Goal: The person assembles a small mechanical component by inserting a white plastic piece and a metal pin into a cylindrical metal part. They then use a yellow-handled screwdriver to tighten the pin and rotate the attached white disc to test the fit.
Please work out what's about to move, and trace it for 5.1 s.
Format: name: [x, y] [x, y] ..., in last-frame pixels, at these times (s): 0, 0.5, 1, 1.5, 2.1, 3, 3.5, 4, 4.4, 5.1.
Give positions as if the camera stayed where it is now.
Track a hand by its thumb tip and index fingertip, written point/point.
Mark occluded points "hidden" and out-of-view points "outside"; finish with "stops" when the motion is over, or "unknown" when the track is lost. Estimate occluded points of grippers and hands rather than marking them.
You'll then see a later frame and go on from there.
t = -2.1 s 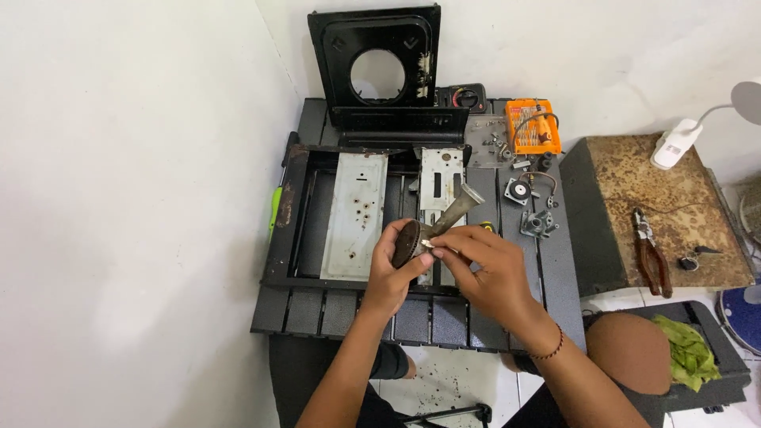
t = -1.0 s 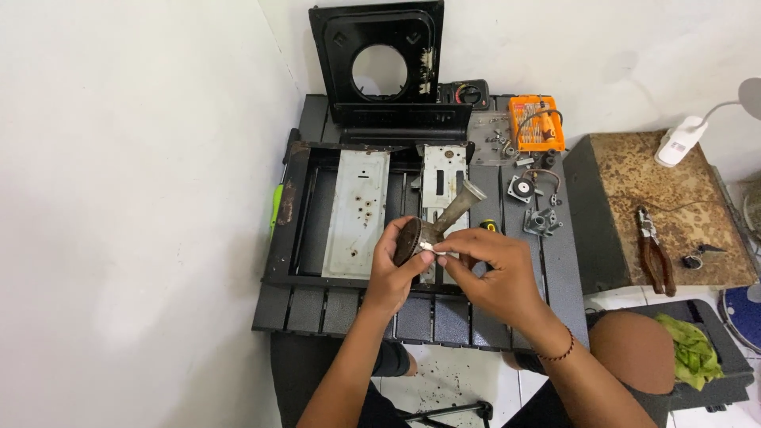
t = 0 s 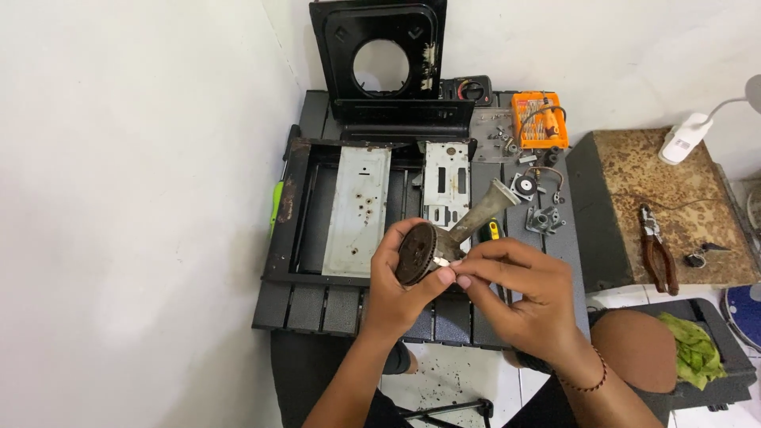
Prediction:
metal stove burner head with tube: [445, 241] [448, 241] [444, 240] [419, 226] [416, 223] [414, 222] [442, 249] [410, 220] [409, 221] [415, 218]
white ceramic igniter pin: [444, 263] [451, 267] [448, 266] [425, 250] [417, 249] [417, 245] [444, 280] [417, 243] stops
small metal retaining clip: hidden hidden hidden hidden hidden hidden [459, 278] [535, 230] [531, 247] [524, 274]
left hand: [449, 269]/[433, 230] [438, 257]/[429, 229] [438, 257]/[427, 229] [419, 243]/[405, 221] [409, 242]/[401, 225] [408, 239]/[401, 226] [436, 273]/[427, 252] [410, 238]/[395, 219] stops
right hand: [461, 275]/[453, 265] [456, 274]/[454, 259] [453, 267]/[449, 261] [512, 190]/[514, 183] [523, 120]/[521, 128] [556, 130]/[549, 110] [473, 286]/[467, 272] [539, 232]/[532, 224] [537, 249]/[525, 247] [542, 184]/[539, 185]

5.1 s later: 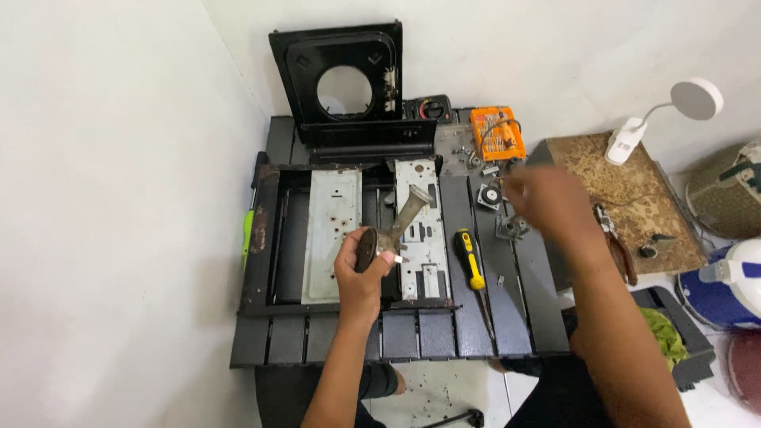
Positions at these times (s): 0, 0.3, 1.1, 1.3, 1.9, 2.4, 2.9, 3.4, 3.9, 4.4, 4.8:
metal stove burner head with tube: [391, 234] [392, 239] [393, 236] [391, 236] [391, 235] [390, 235] [391, 235] [391, 236] [385, 245] [391, 261] [392, 260]
white ceramic igniter pin: [397, 258] [396, 265] [396, 257] [396, 257] [396, 258] [396, 258] [397, 258] [394, 259] [394, 267] [415, 280] [415, 279]
small metal screw: hidden hidden [488, 163] [515, 258] hidden hidden hidden hidden hidden hidden hidden
left hand: [390, 253]/[376, 235] [391, 257]/[376, 236] [391, 253]/[376, 232] [390, 251]/[375, 229] [387, 249]/[376, 231] [387, 249]/[375, 232] [387, 251]/[376, 232] [387, 249]/[376, 232] [384, 264]/[370, 253] [401, 281]/[381, 277] [401, 281]/[383, 275]
right hand: [507, 192]/[504, 194] [477, 141]/[471, 140] [495, 174]/[494, 162] [519, 268]/[510, 256] [503, 284]/[493, 280] [500, 285]/[492, 278] [502, 290]/[497, 282] [502, 285]/[499, 279] [422, 296]/[416, 282] stops

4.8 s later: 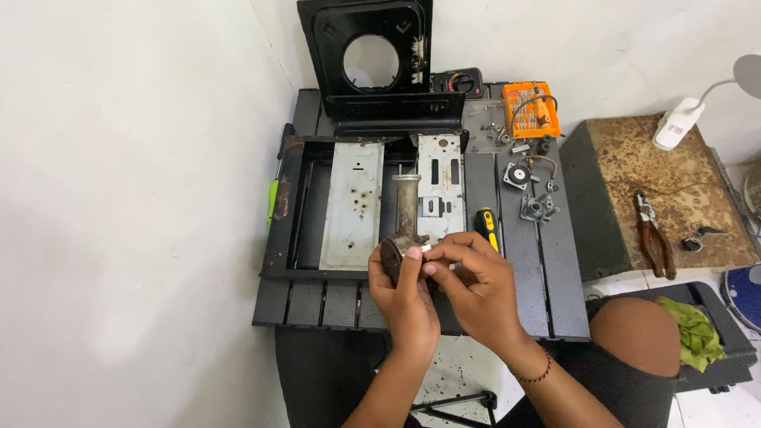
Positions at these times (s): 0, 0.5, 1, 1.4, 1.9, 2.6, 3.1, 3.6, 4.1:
metal stove burner head with tube: [405, 231] [421, 226] [418, 221] [420, 217] [389, 219] [419, 234] [418, 234] [415, 233] [411, 233]
white ceramic igniter pin: [426, 248] [431, 241] [429, 234] hidden hidden hidden hidden [440, 231] [440, 231]
left hand: [413, 251]/[397, 245] [436, 241]/[408, 232] [442, 230]/[402, 223] [442, 226]/[404, 220] [406, 225]/[379, 225] [380, 243]/[400, 237] [403, 263]/[400, 243] [414, 260]/[398, 241] [417, 260]/[394, 242]
right hand: [429, 265]/[425, 252] [443, 261]/[438, 251] [441, 246]/[438, 241] [447, 242]/[445, 236] [450, 233]/[440, 228] [429, 265]/[424, 258] [435, 260]/[429, 248] [437, 256]/[430, 245] [438, 254]/[435, 247]

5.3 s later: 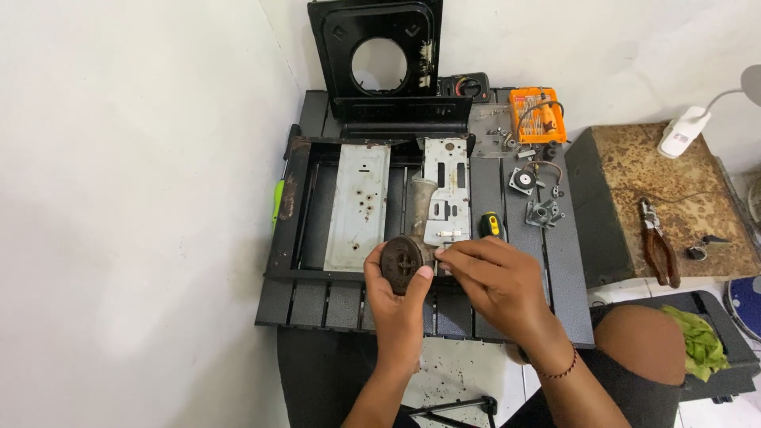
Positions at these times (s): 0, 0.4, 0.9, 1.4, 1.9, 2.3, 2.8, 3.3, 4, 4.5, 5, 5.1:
metal stove burner head with tube: [415, 238] [411, 238] [413, 239] [419, 241] [413, 253] [410, 257] [422, 263] [429, 261] stops
white ceramic igniter pin: [447, 234] [447, 234] [447, 234] [447, 234] [447, 234] [446, 237] [442, 279] [435, 295] stops
small metal retaining clip: hidden hidden hidden [438, 261] [418, 277] [410, 282] [430, 302] [441, 306] stops
small metal screw: hidden hidden hidden [444, 261] [420, 278] [413, 284] [430, 304] [444, 308] stops
left hand: [424, 268]/[395, 246] [423, 268]/[389, 246] [425, 273]/[391, 248] [414, 271]/[401, 252] [397, 281]/[392, 260] [388, 280]/[391, 261] [419, 301]/[399, 268] [425, 308]/[404, 266] [426, 308]/[408, 266] [424, 306]/[406, 265] [433, 317]/[408, 265] [435, 312]/[409, 265]
right hand: [450, 263]/[438, 254] [440, 262]/[439, 253] [438, 262]/[445, 263] [452, 261]/[449, 250] [465, 243]/[463, 225] [461, 239]/[456, 233] [459, 277]/[449, 274] [454, 297]/[450, 287] [456, 293]/[455, 292] stops

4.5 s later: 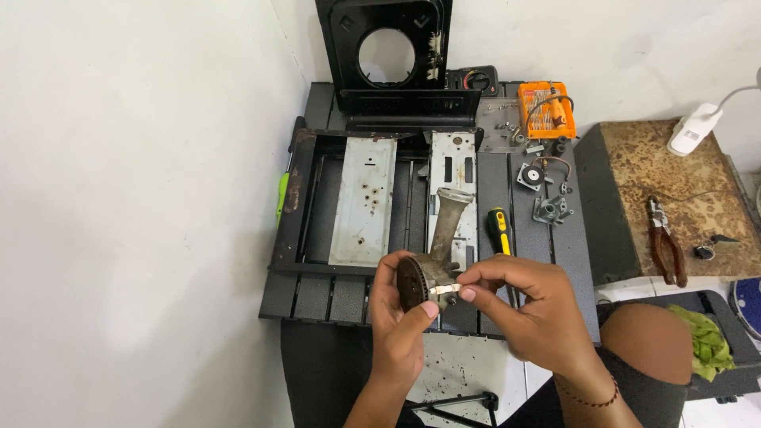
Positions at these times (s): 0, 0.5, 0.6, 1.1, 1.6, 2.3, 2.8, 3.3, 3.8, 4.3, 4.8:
metal stove burner head with tube: [438, 257] [440, 259] [441, 259] [446, 255] [444, 265] [439, 264] [413, 257] [407, 254] [407, 253] [412, 255] [416, 254]
white ceramic igniter pin: [445, 289] [449, 297] [448, 294] [445, 282] [438, 289] [440, 291] [427, 281] [424, 278] [424, 278] [425, 283] [429, 282]
small metal retaining clip: [449, 300] [455, 307] [453, 304] [450, 295] [445, 301] [442, 300] [426, 292] [426, 288] [425, 286] hidden hidden
small metal screw: [452, 301] [457, 308] [455, 305] [452, 296] [446, 302] [444, 302] [426, 296] hidden hidden hidden hidden
left hand: [432, 303]/[413, 261] [442, 313]/[416, 261] [444, 308]/[417, 260] [437, 292]/[432, 253] [430, 303]/[434, 270] [433, 292]/[432, 272] [413, 288]/[406, 261] [411, 286]/[402, 263] [413, 285]/[399, 263] [418, 288]/[406, 265] [426, 288]/[408, 263]
right hand: [463, 288]/[462, 287] [465, 295]/[464, 291] [465, 293]/[464, 289] [462, 286]/[458, 283] [455, 293]/[446, 287] [455, 291]/[444, 288] [429, 314]/[440, 297] [432, 294]/[430, 295] [435, 292]/[430, 284] stops

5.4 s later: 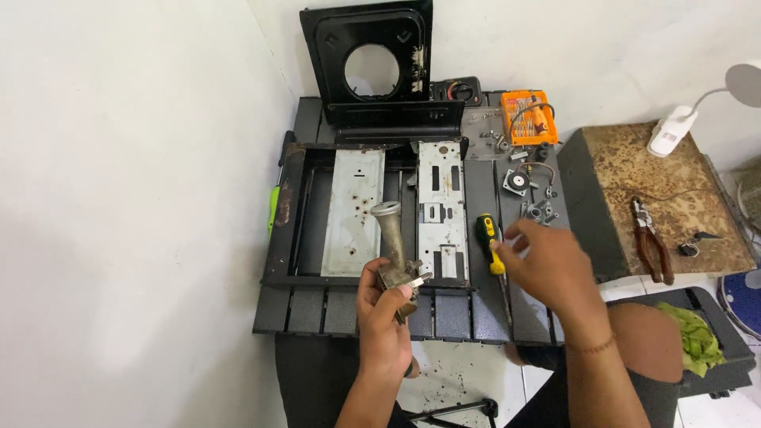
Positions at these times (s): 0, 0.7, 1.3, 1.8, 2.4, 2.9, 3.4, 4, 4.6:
metal stove burner head with tube: [397, 260] [382, 259] [379, 257] [355, 256] [304, 261] [296, 263] [284, 265] stops
white ceramic igniter pin: [417, 282] [401, 270] [399, 265] [385, 262] [342, 264] [335, 267] [327, 268] [326, 274] [323, 273]
small metal retaining clip: [415, 294] [402, 283] [400, 278] hidden hidden hidden hidden hidden hidden
small metal screw: [415, 296] [403, 285] [403, 281] [391, 280] hidden hidden hidden hidden hidden
yellow and black screwdriver: [495, 256] [541, 225] [499, 310] [485, 296] [442, 290] [441, 300] [438, 302] [433, 314] [428, 309]
left hand: [405, 290]/[391, 266] [391, 280]/[379, 262] [389, 277]/[376, 263] [379, 272]/[352, 264] [337, 278]/[303, 274] [332, 280]/[296, 276] [323, 283]/[278, 274] [322, 288]/[278, 278] [319, 287]/[271, 270]
right hand: [494, 246]/[507, 246] [524, 251]/[537, 222] [492, 318]/[526, 291] [470, 306]/[546, 284] [466, 324]/[478, 275] [465, 333]/[469, 290] [458, 335]/[476, 286] [456, 343]/[462, 306] [449, 321]/[442, 300]

